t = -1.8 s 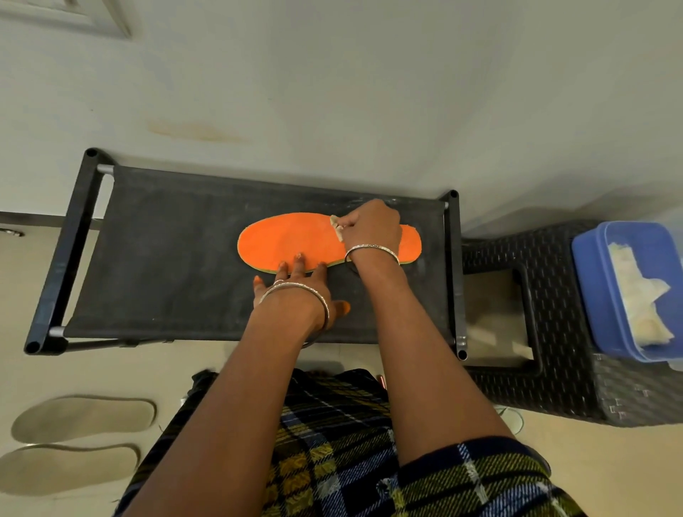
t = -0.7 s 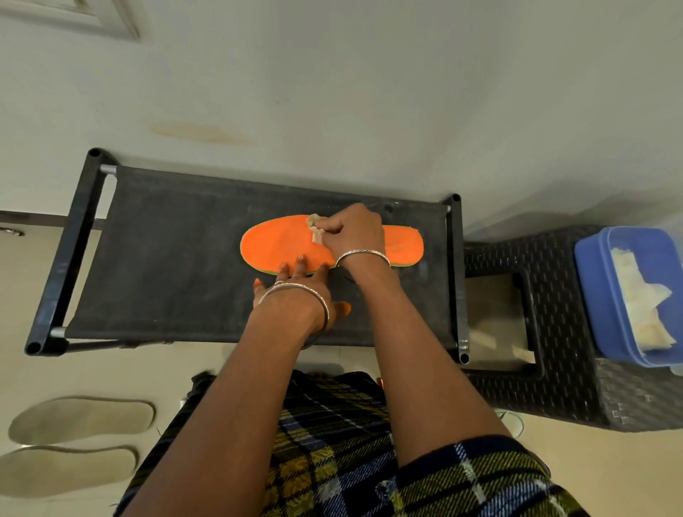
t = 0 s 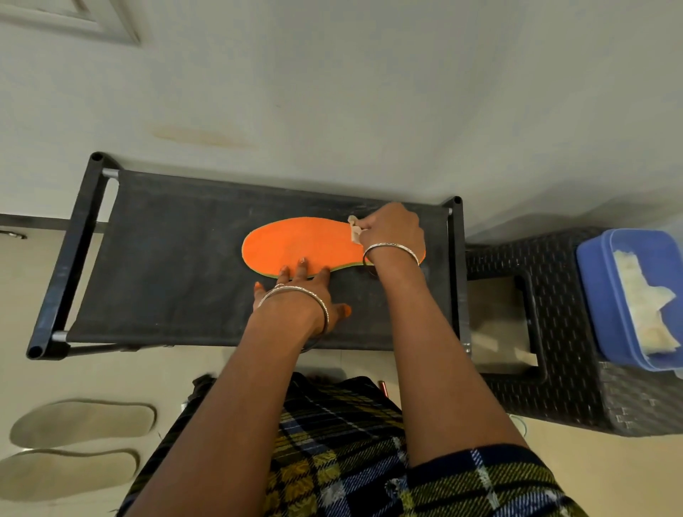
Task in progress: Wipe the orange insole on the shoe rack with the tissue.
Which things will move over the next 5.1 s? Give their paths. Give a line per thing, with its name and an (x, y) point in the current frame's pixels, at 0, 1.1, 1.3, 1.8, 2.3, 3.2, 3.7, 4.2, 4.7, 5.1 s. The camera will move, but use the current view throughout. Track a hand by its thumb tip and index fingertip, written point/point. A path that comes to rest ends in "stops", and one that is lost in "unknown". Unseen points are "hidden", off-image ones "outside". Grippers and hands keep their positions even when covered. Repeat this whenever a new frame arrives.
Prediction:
small crumpled tissue: (355, 228) (331, 225) (371, 228) (373, 236) (380, 244) (392, 247) (396, 242) (397, 237) (382, 235) (361, 239)
left hand: (344, 306)/(325, 263) (344, 307)/(326, 263) (344, 306)/(323, 262) (344, 304)/(324, 260) (348, 305)/(326, 260) (364, 307)/(345, 253) (371, 310)/(347, 255) (375, 315)/(352, 254) stops
right hand: (360, 221)/(364, 218) (347, 226)/(341, 219) (384, 229)/(386, 221) (387, 232)/(390, 229) (378, 242)/(390, 238) (394, 251)/(396, 245) (399, 246)/(398, 242) (406, 251)/(404, 242) (390, 248)/(388, 242) (375, 247)/(371, 245)

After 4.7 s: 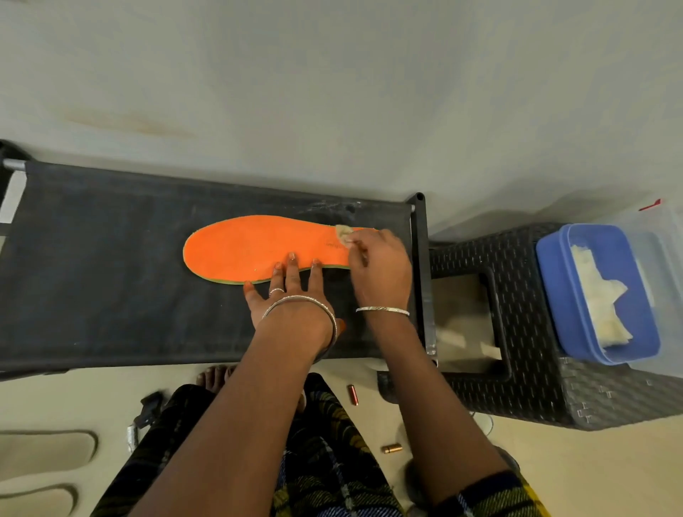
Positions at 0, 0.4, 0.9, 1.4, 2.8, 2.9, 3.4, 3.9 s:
small crumpled tissue: (345, 235) (323, 239) (325, 238) (353, 229) (310, 236) (339, 232) (360, 234) (378, 236)
right hand: (354, 248)/(351, 241) (337, 248)/(333, 245) (338, 247)/(335, 244) (365, 240)/(364, 236) (325, 248)/(319, 242) (351, 245)/(348, 237) (370, 248)/(366, 239) (385, 247)/(382, 244)

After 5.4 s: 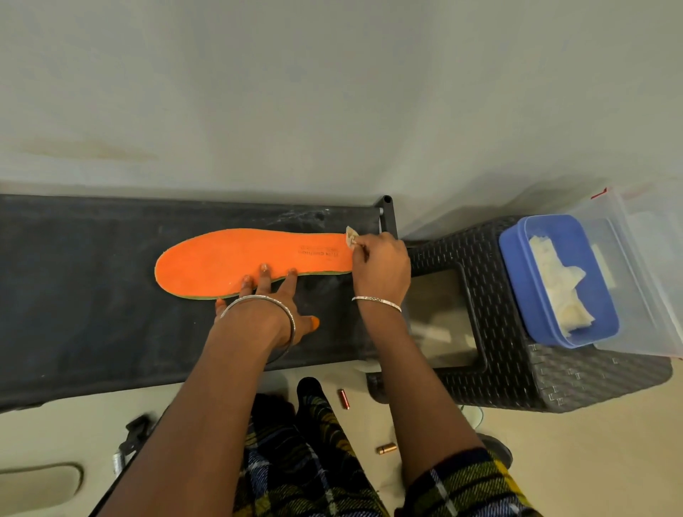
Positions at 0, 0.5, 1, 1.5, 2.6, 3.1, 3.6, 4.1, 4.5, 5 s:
small crumpled tissue: (352, 237) (353, 236) (351, 246) (342, 241) (336, 240) (331, 240) (338, 234) (309, 237) (226, 273) (221, 278)
left hand: (312, 319)/(291, 267) (311, 320)/(291, 267) (312, 320)/(291, 268) (311, 318)/(291, 267) (310, 319)/(292, 269) (308, 326)/(287, 277) (307, 331)/(282, 282) (291, 341)/(265, 289) (259, 350)/(231, 306) (250, 349)/(224, 304)
right hand: (362, 249)/(359, 250) (361, 245)/(358, 248) (360, 253)/(358, 254) (352, 252)/(351, 250) (346, 248)/(344, 243) (344, 249)/(340, 244) (350, 243)/(347, 238) (322, 245)/(317, 238) (242, 277)/(232, 272) (239, 275)/(226, 273)

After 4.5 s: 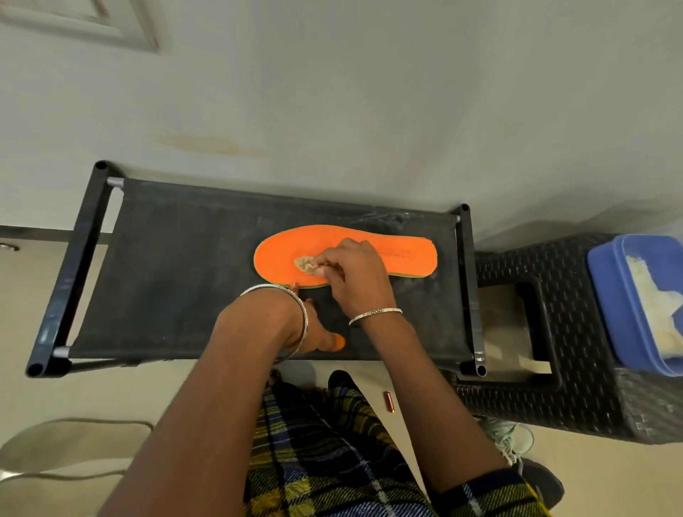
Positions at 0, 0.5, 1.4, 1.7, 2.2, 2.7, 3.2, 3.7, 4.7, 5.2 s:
small crumpled tissue: (307, 264) (304, 269) (330, 270) (347, 270) (345, 271) (355, 253) (355, 236) (308, 248) (305, 260) (325, 271)
left hand: (339, 339)/(309, 296) (332, 337)/(305, 293) (334, 337)/(306, 281) (332, 338)/(303, 282) (334, 337)/(301, 282) (335, 327)/(310, 265) (325, 319)/(313, 268) (333, 332)/(312, 271) (332, 333)/(313, 273) (331, 338)/(315, 275)
right hand: (321, 269)/(312, 264) (321, 267)/(308, 265) (347, 268)/(328, 262) (368, 274)/(349, 263) (364, 269)/(346, 262) (369, 260)/(357, 249) (360, 250)/(360, 245) (321, 252)/(310, 248) (324, 255)/(304, 257) (338, 266)/(320, 265)

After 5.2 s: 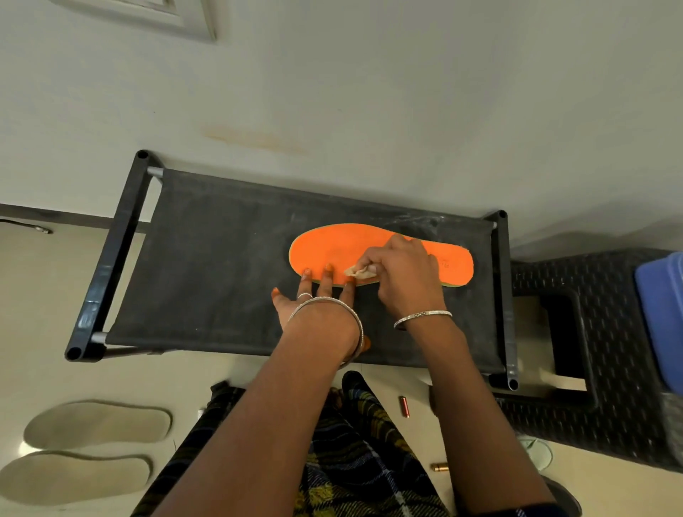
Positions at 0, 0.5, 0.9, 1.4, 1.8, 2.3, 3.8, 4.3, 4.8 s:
small crumpled tissue: (360, 272) (325, 258) (303, 269) (373, 238) (387, 230) (372, 233) (370, 241) (364, 245) (467, 245)
left hand: (363, 340)/(349, 275) (369, 341)/(357, 283) (369, 341)/(353, 285) (362, 338)/(348, 272) (357, 332)/(337, 265) (359, 328)/(341, 266) (360, 320)/(339, 266) (366, 318)/(340, 266) (366, 313)/(339, 265)
right hand: (373, 268)/(355, 266) (346, 250)/(325, 253) (322, 253)/(300, 261) (385, 247)/(378, 236) (397, 241)/(392, 234) (385, 246)/(381, 238) (386, 257)/(373, 242) (379, 262)/(367, 249) (471, 251)/(472, 240)

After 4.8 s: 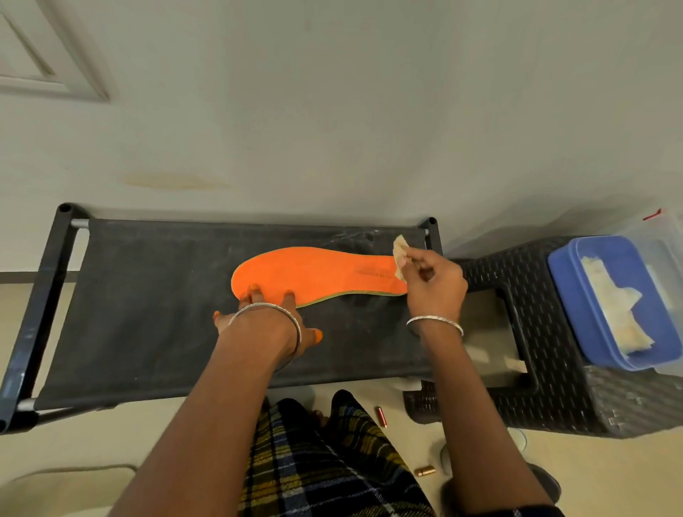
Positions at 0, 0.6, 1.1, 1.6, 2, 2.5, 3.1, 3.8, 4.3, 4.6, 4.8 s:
small crumpled tissue: (400, 255) (358, 264) (335, 270) (321, 273) (300, 276) (359, 266) (359, 273) (311, 292) (296, 287) (323, 263) (298, 269)
left hand: (314, 333)/(285, 290) (315, 351)/(297, 296) (306, 368)/(291, 302) (308, 368)/(292, 301) (312, 367)/(293, 301) (312, 364)/(293, 301) (315, 360)/(293, 301) stops
right hand: (404, 260)/(404, 250) (360, 286)/(357, 265) (350, 278)/(341, 273) (337, 285)/(328, 275) (320, 289)/(310, 279) (376, 290)/(366, 275) (377, 292)/(364, 278) (341, 303)/(323, 292) (320, 292)/(305, 284) (341, 277)/(333, 268) (316, 276)/(306, 269)

